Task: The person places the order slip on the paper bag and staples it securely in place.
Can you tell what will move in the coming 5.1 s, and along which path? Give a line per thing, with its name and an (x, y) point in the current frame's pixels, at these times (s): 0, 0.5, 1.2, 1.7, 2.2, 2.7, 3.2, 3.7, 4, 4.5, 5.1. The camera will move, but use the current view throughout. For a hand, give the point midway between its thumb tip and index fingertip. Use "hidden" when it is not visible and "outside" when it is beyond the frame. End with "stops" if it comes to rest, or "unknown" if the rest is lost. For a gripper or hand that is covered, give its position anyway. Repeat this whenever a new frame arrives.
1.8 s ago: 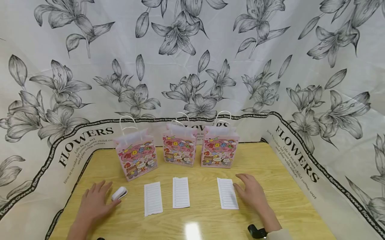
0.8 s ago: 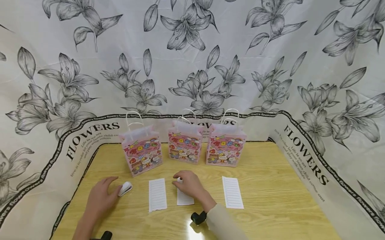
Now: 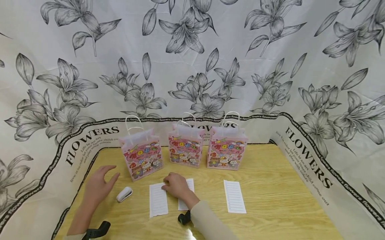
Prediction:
white order slip: (158, 199) (158, 199) (158, 196) (153, 179) (147, 158) (147, 156) (146, 158) stops
pink cartoon paper bag: (143, 157) (143, 157) (143, 157) (143, 157) (143, 159) (145, 162) (146, 164) stops
left hand: (125, 170) (126, 154) (132, 142) (132, 141) (136, 145) (137, 149) (138, 151) (141, 150) (143, 152) (143, 151) (128, 156)
right hand: (169, 184) (168, 183) (167, 180) (164, 167) (158, 150) (156, 142) (156, 142) (157, 146) stops

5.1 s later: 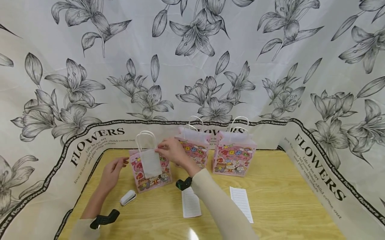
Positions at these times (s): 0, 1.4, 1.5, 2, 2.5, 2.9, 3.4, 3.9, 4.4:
small white stapler: (128, 197) (128, 197) (127, 196) (124, 189) (129, 182) (135, 175) (139, 155) (145, 147) (147, 147)
left hand: (133, 159) (139, 195) (138, 193) (137, 185) (142, 178) (147, 171) (150, 152) (156, 146) (157, 144)

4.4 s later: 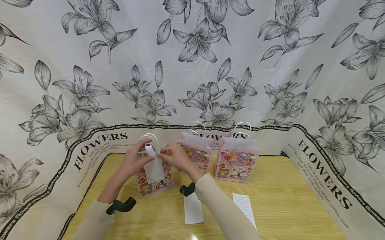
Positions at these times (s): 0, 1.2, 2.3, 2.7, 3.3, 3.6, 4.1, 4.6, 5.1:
small white stapler: (150, 151) (150, 156) (149, 157) (149, 158) (148, 157) (143, 156) (135, 164) (130, 178) (129, 186)
left hand: (160, 148) (160, 157) (159, 157) (159, 157) (159, 157) (153, 155) (143, 163) (138, 174) (138, 182)
right hand: (164, 155) (162, 159) (158, 163) (156, 163) (158, 165) (158, 160) (159, 158) (157, 156) (162, 156)

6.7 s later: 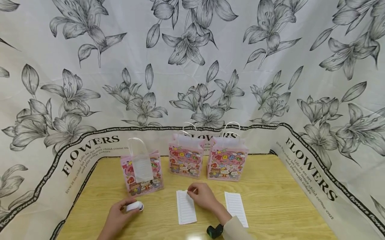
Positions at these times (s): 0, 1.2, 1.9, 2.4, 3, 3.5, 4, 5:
white order slip: (186, 207) (186, 207) (186, 207) (186, 207) (182, 188) (183, 164) (187, 161) (191, 161)
left hand: (145, 204) (145, 205) (150, 199) (158, 192) (167, 184) (176, 157) (183, 138) (185, 143)
right hand: (193, 191) (194, 192) (194, 195) (195, 193) (194, 177) (195, 157) (195, 151) (198, 149)

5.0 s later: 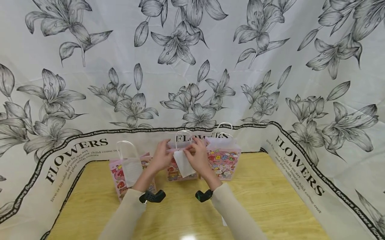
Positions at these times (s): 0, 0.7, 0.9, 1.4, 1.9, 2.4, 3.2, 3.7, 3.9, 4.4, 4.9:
white order slip: (184, 163) (184, 164) (185, 167) (183, 169) (180, 169) stops
pink cartoon paper bag: (182, 161) (180, 166) (180, 168) (180, 170) stops
left hand: (178, 144) (178, 155) (176, 156) (179, 156) (181, 155) (182, 156) (181, 155) (165, 162) (154, 171) (135, 195) (135, 203)

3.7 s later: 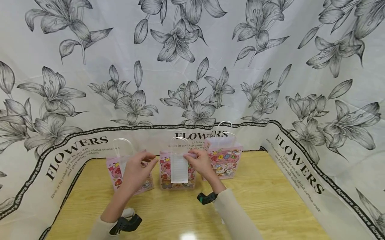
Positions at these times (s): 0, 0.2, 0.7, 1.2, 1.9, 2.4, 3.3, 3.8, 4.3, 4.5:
small white stapler: (127, 213) (127, 213) (127, 213) (127, 213) (126, 210) (133, 198) (156, 175) (163, 163) (174, 151) (176, 149)
left hand: (164, 159) (153, 167) (135, 192) (134, 200) (136, 209) (142, 193) (165, 176) (171, 161) (185, 149) (186, 148)

